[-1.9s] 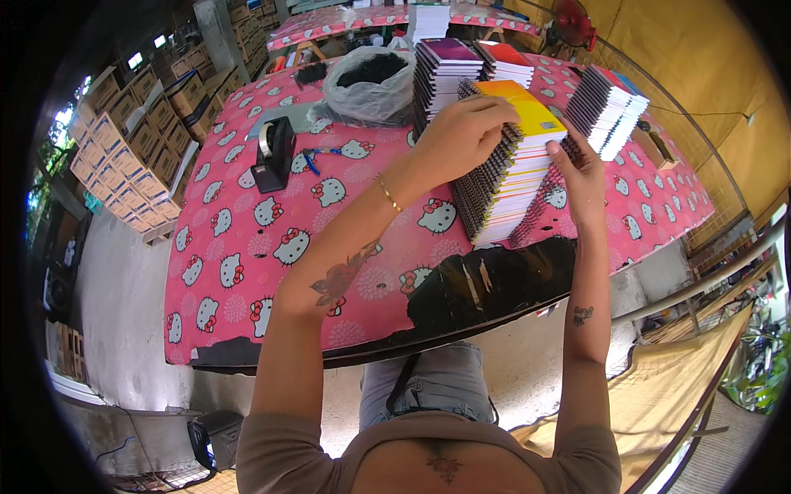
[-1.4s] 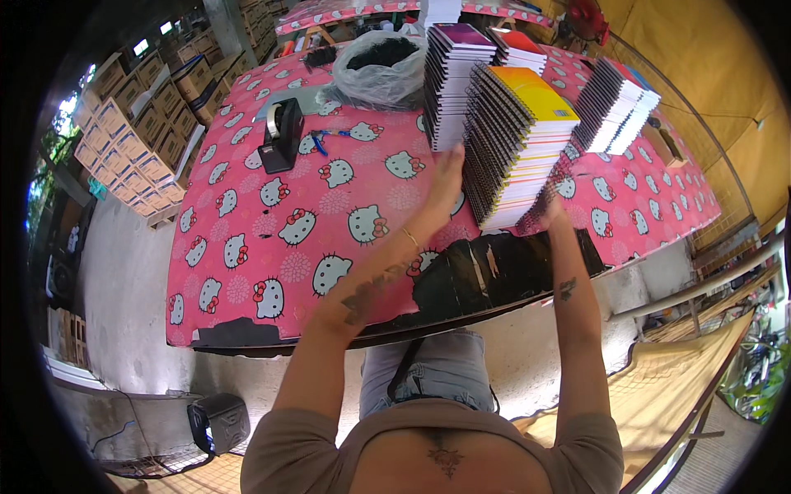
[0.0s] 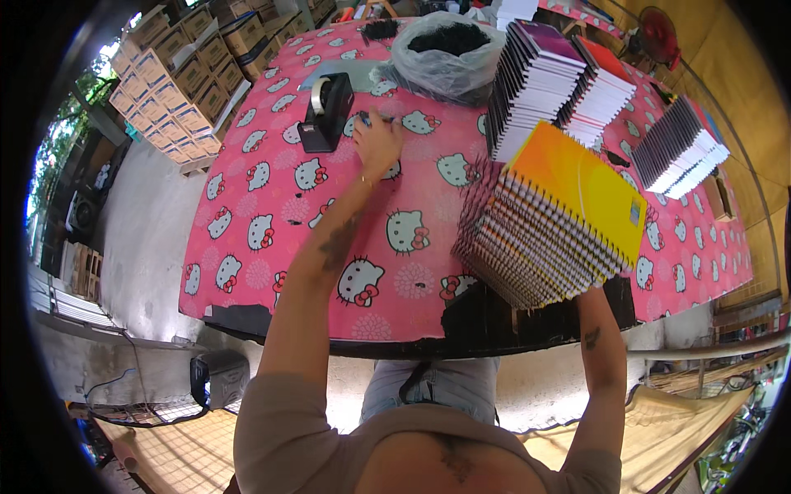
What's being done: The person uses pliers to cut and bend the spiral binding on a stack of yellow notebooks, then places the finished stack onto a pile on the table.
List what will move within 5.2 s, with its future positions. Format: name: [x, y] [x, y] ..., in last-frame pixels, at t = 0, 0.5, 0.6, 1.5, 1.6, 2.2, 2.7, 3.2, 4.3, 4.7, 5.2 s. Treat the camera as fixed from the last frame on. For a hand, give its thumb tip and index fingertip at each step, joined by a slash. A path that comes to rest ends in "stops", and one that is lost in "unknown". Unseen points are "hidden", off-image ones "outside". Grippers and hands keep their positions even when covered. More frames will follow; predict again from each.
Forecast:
blue-handled pliers: [368, 120] [395, 181] [355, 207] [356, 290] [359, 296] [371, 289] [412, 347] [455, 326] [437, 327] [445, 329] [426, 360]
left hand: [398, 119]/[373, 108] [419, 204]/[413, 169] [389, 228]/[374, 187] [372, 259]/[386, 230] [380, 258]/[390, 229] [396, 264]/[390, 237] [468, 257]/[494, 238] [485, 232]/[511, 230] [478, 227]/[501, 229] [482, 225]/[506, 227] [486, 237]/[503, 242]
right hand: [591, 222]/[569, 210] [581, 218]/[564, 217] [603, 201]/[586, 197] [473, 169]/[473, 143] [474, 172]/[476, 144] [468, 179]/[466, 145] [477, 165]/[491, 152] [477, 156]/[494, 145] [478, 157]/[482, 143] [479, 160]/[485, 148] [476, 146]/[488, 140]

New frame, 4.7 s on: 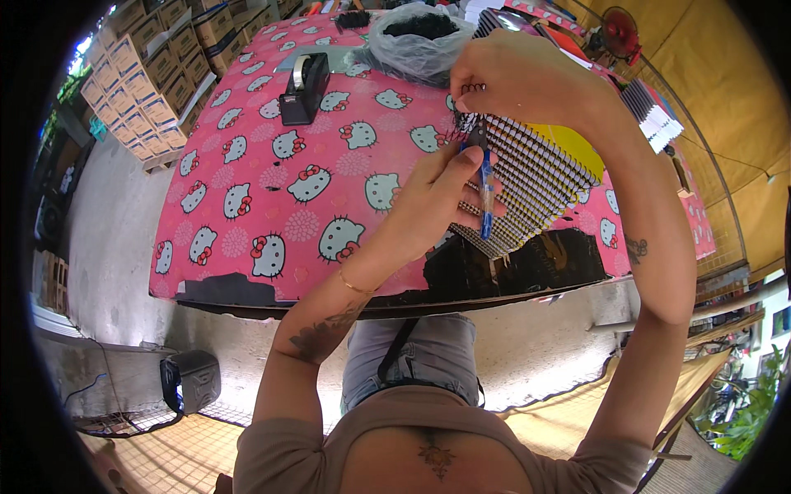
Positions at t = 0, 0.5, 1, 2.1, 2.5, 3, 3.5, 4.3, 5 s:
blue-handled pliers: [481, 164] [476, 175] [476, 170] [470, 190] [472, 186] [471, 197] [467, 186] [466, 190] [466, 206]
left hand: [475, 148]/[491, 161] [478, 160]/[488, 175] [471, 148]/[484, 164] [467, 171]/[481, 186] [473, 167]/[485, 182] [472, 182]/[481, 196] [462, 169]/[477, 181] [463, 174]/[475, 190] [464, 193]/[473, 205]
right hand: [470, 98]/[473, 92] [468, 87]/[476, 85] [445, 103]/[458, 90] [438, 106]/[460, 98] [447, 141]/[469, 117] [442, 111]/[458, 97] [452, 126]/[462, 118] [458, 137]/[454, 129] [452, 133]/[460, 130]

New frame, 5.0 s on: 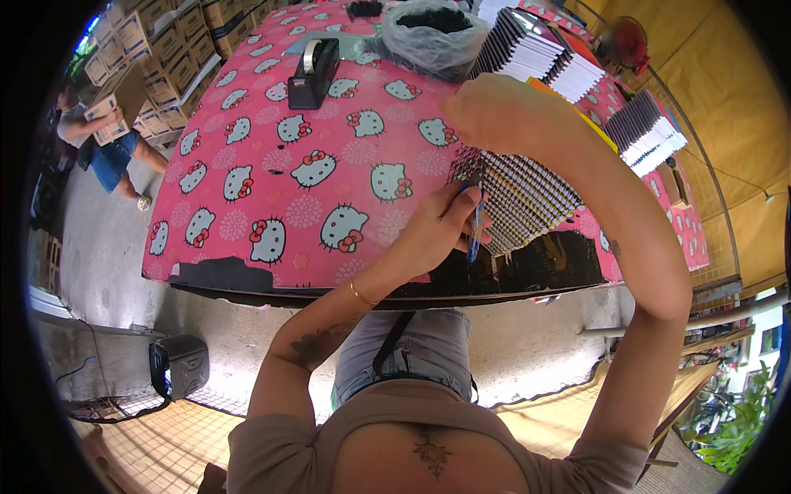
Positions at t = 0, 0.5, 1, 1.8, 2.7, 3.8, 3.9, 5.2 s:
blue-handled pliers: [476, 201] [476, 191] [473, 203] [470, 206] [466, 206] [461, 212] [462, 213] [457, 227]
left hand: [476, 188]/[481, 200] [476, 174]/[483, 186] [478, 187]/[483, 200] [470, 188]/[477, 201] [468, 187]/[475, 200] [463, 196]/[469, 207] [464, 197]/[470, 208] [457, 211]/[462, 224]
right hand: [467, 127]/[475, 125] [445, 123]/[442, 117] [461, 128]/[460, 125] [450, 139]/[449, 137] [447, 145]/[447, 143] [448, 156]/[445, 152] [448, 155]/[446, 152] [439, 164]/[436, 164]

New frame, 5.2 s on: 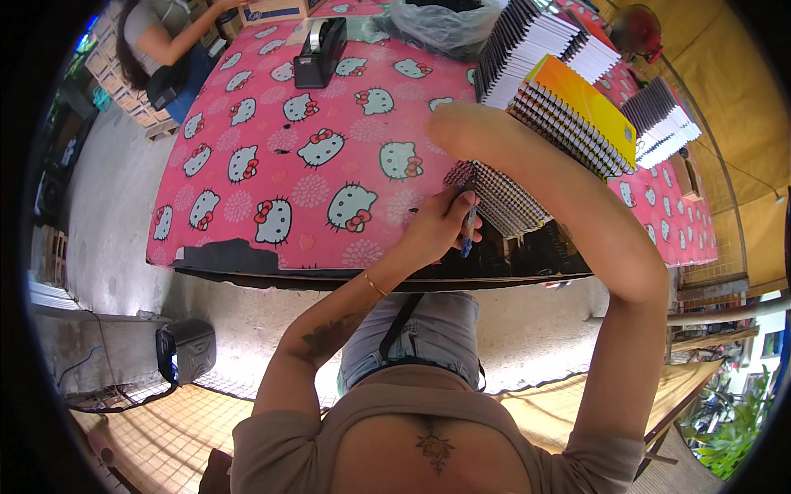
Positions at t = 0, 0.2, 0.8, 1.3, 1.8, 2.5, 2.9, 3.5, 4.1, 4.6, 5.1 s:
blue-handled pliers: [468, 207] [467, 202] [468, 205] [464, 203] [464, 212] [464, 209] [461, 214] [462, 224] stops
left hand: [469, 191]/[474, 204] [471, 187]/[474, 199] [468, 193]/[471, 203] [470, 192]/[473, 200] [471, 202]/[472, 211] [467, 198]/[470, 208] [469, 202]/[470, 213] [465, 205]/[469, 217] [462, 207]/[466, 220] [458, 207]/[463, 221] [456, 200]/[462, 214]
right hand: [451, 142]/[447, 142] [450, 150]/[445, 144] [434, 151]/[434, 146] [461, 159]/[455, 152] [460, 156]/[452, 151] [465, 161]/[455, 156] [459, 156]/[452, 154] [450, 156]/[448, 156] [450, 164]/[446, 163] [435, 165]/[436, 163] [435, 166]/[438, 165]

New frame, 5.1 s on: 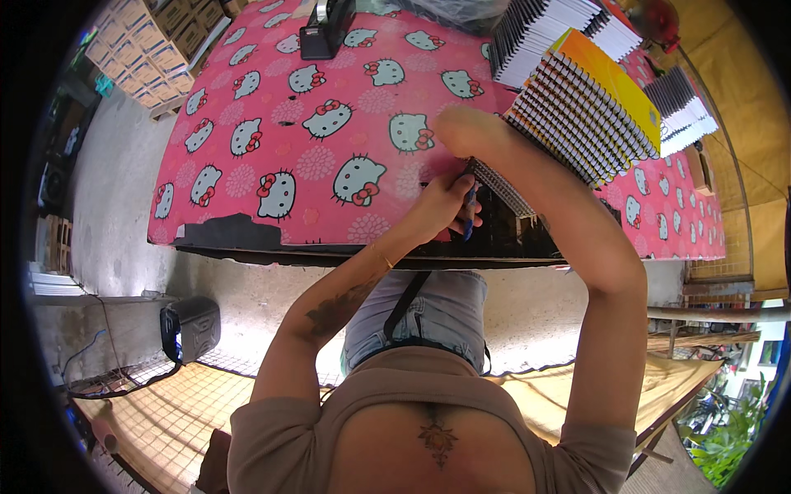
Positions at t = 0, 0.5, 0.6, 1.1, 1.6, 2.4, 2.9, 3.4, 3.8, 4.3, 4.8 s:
blue-handled pliers: [470, 199] [468, 200] [470, 198] [466, 200] [472, 202] [460, 202] [459, 202] [372, 140] [352, 132] stops
bunch of black wire clippings: hidden hidden hidden hidden hidden hidden hidden [410, 95] [378, 122] [395, 108] [417, 113]
left hand: [468, 175]/[474, 190] [467, 178]/[471, 191] [468, 174]/[474, 188] [467, 172]/[472, 187] [468, 176]/[471, 188] [466, 177]/[467, 189] [461, 176]/[465, 190] [384, 142]/[371, 123] [354, 107]/[379, 104] [374, 92]/[403, 93] [392, 95]/[418, 101]
right hand: [447, 140]/[450, 139] [448, 141]/[448, 141] [449, 142]/[449, 142] [448, 147]/[449, 144] [450, 146]/[449, 142] [438, 147]/[444, 143] [428, 153]/[438, 145] [403, 101]/[402, 85] [365, 115]/[370, 100] [416, 109]/[432, 88] [411, 105]/[422, 84]

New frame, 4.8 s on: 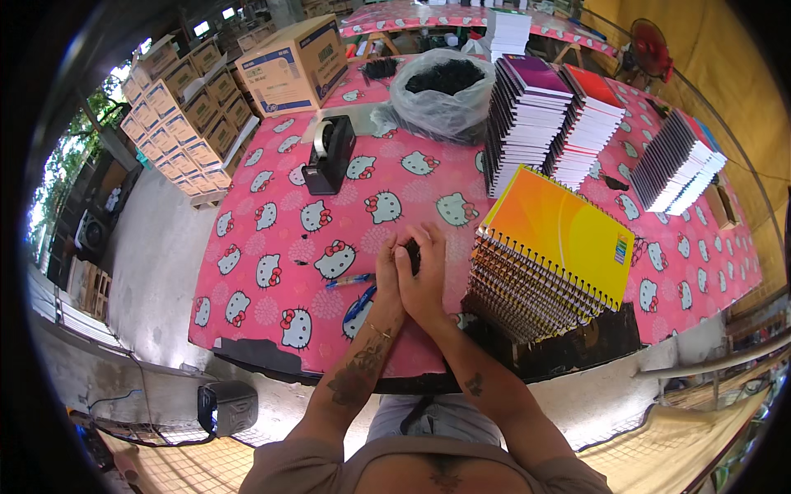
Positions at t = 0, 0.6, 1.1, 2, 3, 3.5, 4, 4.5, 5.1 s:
blue-handled pliers: [361, 289] [361, 289] [361, 289] hidden hidden [368, 297] [410, 324] [449, 315] [447, 320]
bunch of black wire clippings: [410, 254] [381, 262] hidden hidden hidden hidden hidden hidden hidden
left hand: [389, 235]/[413, 238] [356, 236]/[386, 235] [403, 82]/[413, 94] [375, 265]/[366, 247] [384, 267]/[373, 250] [374, 299]/[368, 271] [403, 298]/[431, 276] [442, 283]/[478, 272] [439, 290]/[466, 263]
right hand: [400, 253]/[408, 230] [429, 251]/[430, 238] [411, 253]/[411, 242] [582, 250]/[587, 233] unknown

